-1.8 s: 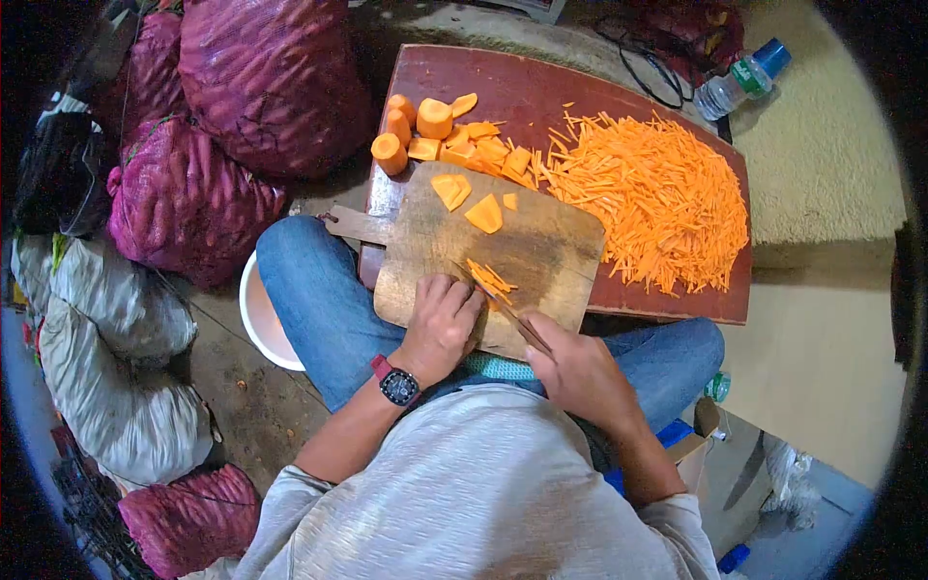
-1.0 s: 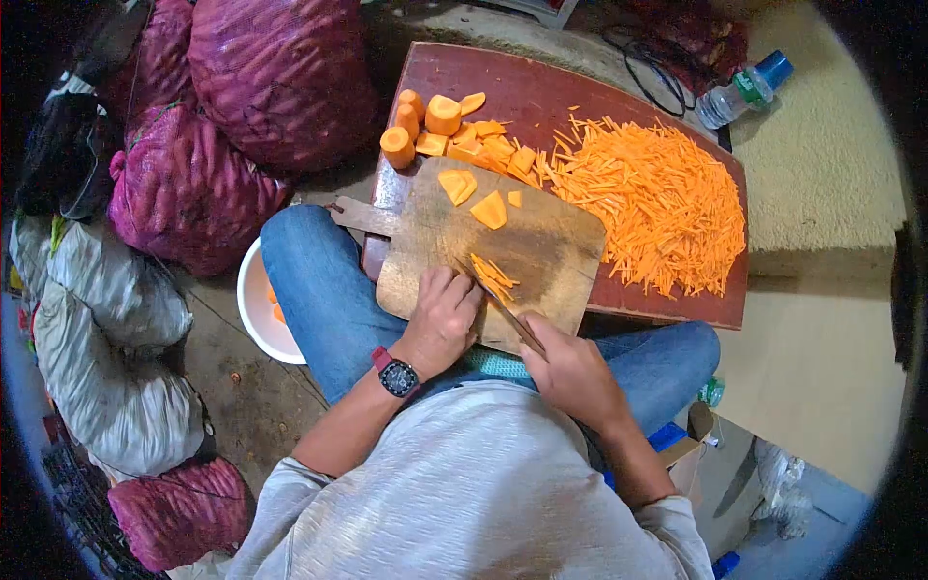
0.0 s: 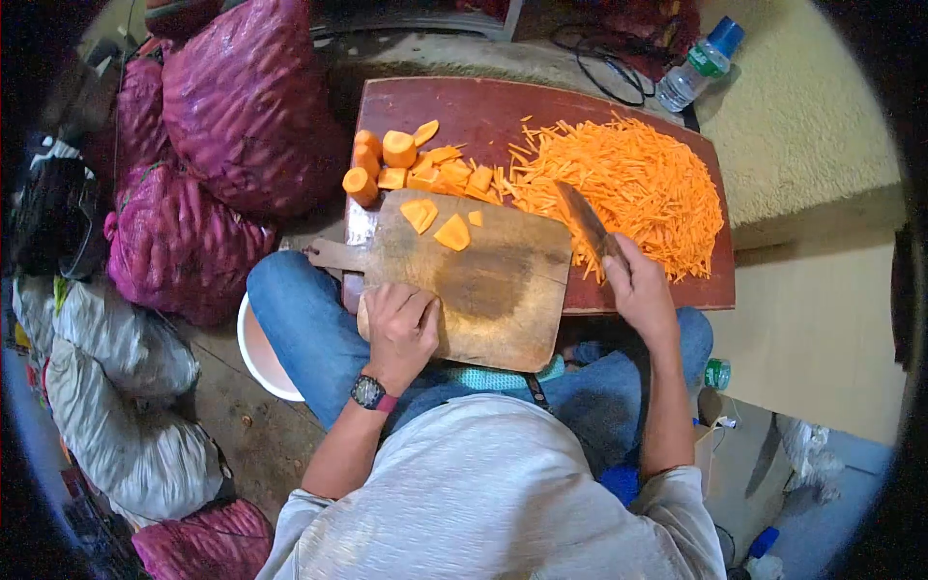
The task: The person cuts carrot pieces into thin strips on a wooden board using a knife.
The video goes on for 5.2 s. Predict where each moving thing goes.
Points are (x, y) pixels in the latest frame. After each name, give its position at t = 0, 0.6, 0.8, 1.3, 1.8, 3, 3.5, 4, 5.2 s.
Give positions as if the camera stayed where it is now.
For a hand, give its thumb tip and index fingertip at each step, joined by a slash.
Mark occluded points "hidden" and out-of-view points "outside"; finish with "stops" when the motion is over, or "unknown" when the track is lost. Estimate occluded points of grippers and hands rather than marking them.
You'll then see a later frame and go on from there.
kitchen knife: (587, 225) (590, 192) (581, 214) (583, 229) (555, 226) (503, 317) (468, 294) (472, 298) (476, 309)
flat carrot slice: (452, 232) (452, 232) (452, 232) (455, 230) (458, 229) (462, 291) hidden hidden hidden
left hand: (433, 303)/(432, 302) (480, 275)/(475, 269) (575, 217)/(578, 180) (585, 190)/(574, 150) (457, 247)/(455, 210) (451, 326)/(466, 300) (458, 324)/(465, 297) (456, 324)/(463, 297) (454, 326)/(459, 303)
right hand: (608, 259)/(612, 238) (608, 243)/(618, 208) (598, 265)/(601, 228) (596, 275)/(593, 241) (577, 279)/(581, 241) (530, 359)/(527, 326) (506, 347)/(500, 307) (506, 346)/(503, 314) (507, 356)/(504, 325)

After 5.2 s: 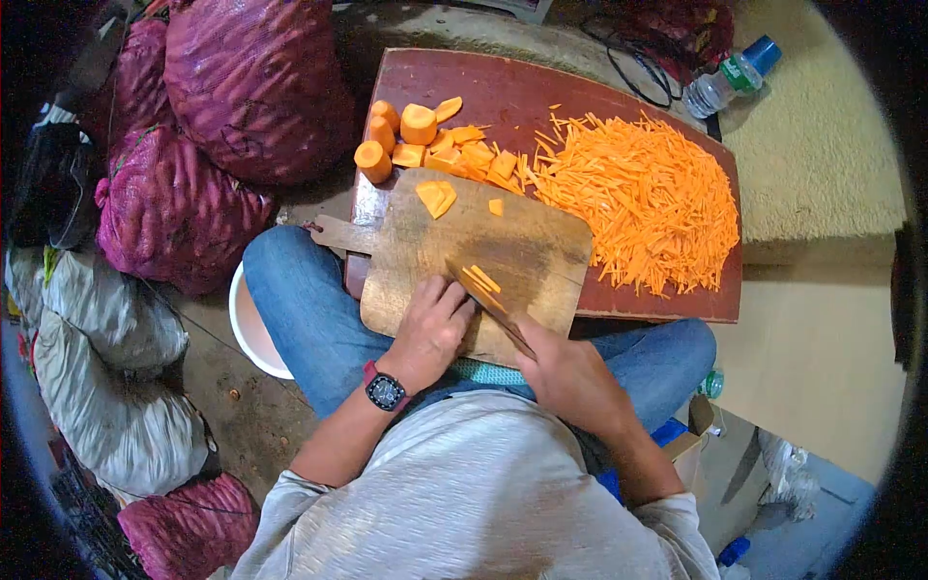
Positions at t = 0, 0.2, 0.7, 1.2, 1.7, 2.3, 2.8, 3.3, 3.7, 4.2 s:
kitchen knife: (492, 307) (481, 305) (463, 288) (476, 308) (489, 319) (453, 293) (474, 308) (468, 311) (469, 314) (458, 303)
left hand: (465, 322)/(472, 298) (464, 325)/(471, 300) (461, 323)/(470, 296) (458, 325)/(464, 300) (454, 325)/(457, 302) (454, 327)/(459, 304) (450, 330)/(453, 308) stops
right hand: (520, 359)/(520, 326) (514, 357)/(512, 326) (496, 347)/(502, 317) (507, 360)/(504, 323) (509, 361)/(514, 328) (487, 345)/(489, 315) (507, 358)/(503, 324) (495, 361)/(495, 325) (495, 359)/(496, 327) (490, 349)/(490, 315)

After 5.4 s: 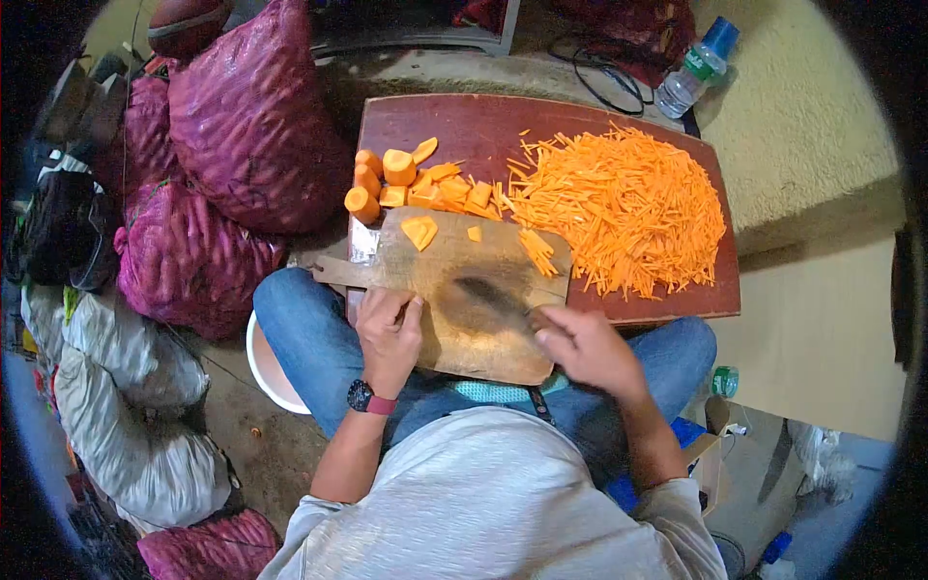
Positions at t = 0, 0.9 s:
kitchen knife: (500, 302) (518, 287)
small bunch of carrot strips: (538, 251) (516, 266)

